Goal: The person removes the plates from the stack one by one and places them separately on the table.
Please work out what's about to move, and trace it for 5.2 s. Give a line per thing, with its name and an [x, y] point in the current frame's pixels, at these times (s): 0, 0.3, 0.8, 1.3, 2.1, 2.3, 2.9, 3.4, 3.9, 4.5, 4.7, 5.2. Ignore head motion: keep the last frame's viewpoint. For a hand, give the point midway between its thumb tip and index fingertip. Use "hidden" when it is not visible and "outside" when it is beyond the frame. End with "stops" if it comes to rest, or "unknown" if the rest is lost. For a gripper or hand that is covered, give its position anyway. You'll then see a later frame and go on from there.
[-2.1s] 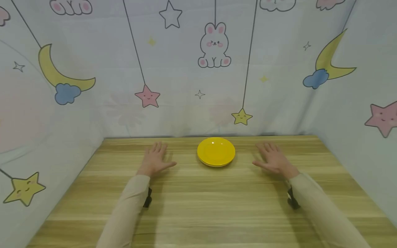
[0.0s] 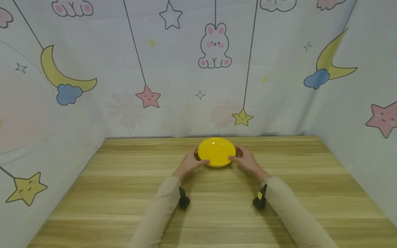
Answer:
yellow plastic plate: [216, 152] [216, 152] [217, 151] [217, 151] [219, 151] [221, 151] [225, 152] [225, 153] [225, 154] [228, 152] [231, 151] [239, 149]
right hand: [227, 150] [227, 149] [227, 149] [227, 150] [231, 148] [233, 147] [238, 147] [238, 150] [239, 153] [242, 154] [245, 155] [252, 154]

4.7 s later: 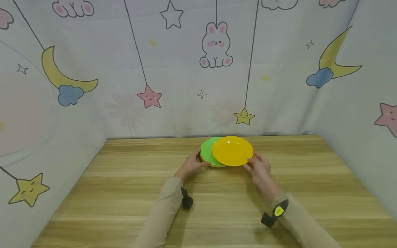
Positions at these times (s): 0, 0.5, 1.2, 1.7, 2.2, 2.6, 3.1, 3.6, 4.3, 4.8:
yellow plastic plate: [233, 151] [241, 149] [251, 149] [260, 149] [264, 152] [265, 155] [263, 157] stops
right hand: [247, 155] [254, 154] [263, 154] [272, 156] [276, 158] [276, 160] [276, 162] [274, 161] stops

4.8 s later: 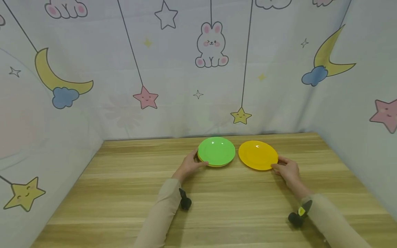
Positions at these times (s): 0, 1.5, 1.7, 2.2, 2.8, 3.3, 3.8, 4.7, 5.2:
green plastic plate: [216, 151] [216, 151] [216, 151] [217, 151] [217, 150] [218, 150] [220, 151] [223, 149] [234, 146]
right hand: [270, 160] [237, 148] [234, 148] [229, 150] [228, 151] [230, 151] [232, 151] [236, 150] [247, 151]

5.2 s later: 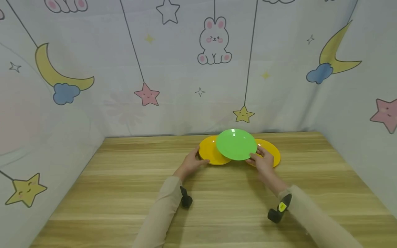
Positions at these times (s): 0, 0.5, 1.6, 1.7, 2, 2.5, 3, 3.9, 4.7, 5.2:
green plastic plate: [236, 145] [252, 146] [288, 148] [291, 149] [298, 151] [304, 153] stops
right hand: [249, 149] [265, 151] [299, 157] [302, 158] [309, 160] [315, 163] [313, 162] [314, 162] [313, 163] [309, 156]

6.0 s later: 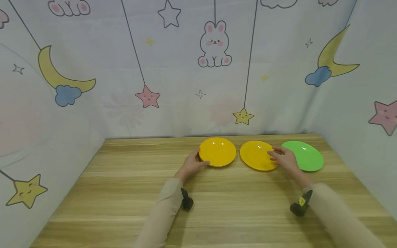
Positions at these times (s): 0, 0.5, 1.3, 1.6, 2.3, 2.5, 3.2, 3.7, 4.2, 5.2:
yellow plastic plate: [218, 152] [218, 152] [218, 152] [218, 152] [218, 151] [218, 151] [219, 151] [221, 151] [222, 152] [230, 155]
right hand: [266, 148] [245, 147] [230, 149] [228, 150] [227, 150] [227, 150] [229, 149] [231, 148] [234, 149] [243, 154]

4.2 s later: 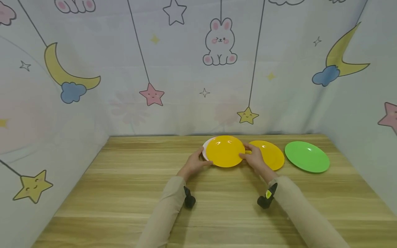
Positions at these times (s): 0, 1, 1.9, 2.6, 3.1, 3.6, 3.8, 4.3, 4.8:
yellow plastic plate: [226, 151] [233, 154] [248, 166] [261, 180] [268, 188] [274, 194] [276, 196] stops
right hand: [238, 148] [246, 153] [262, 166] [275, 181] [282, 190] [289, 196] [291, 198] stops

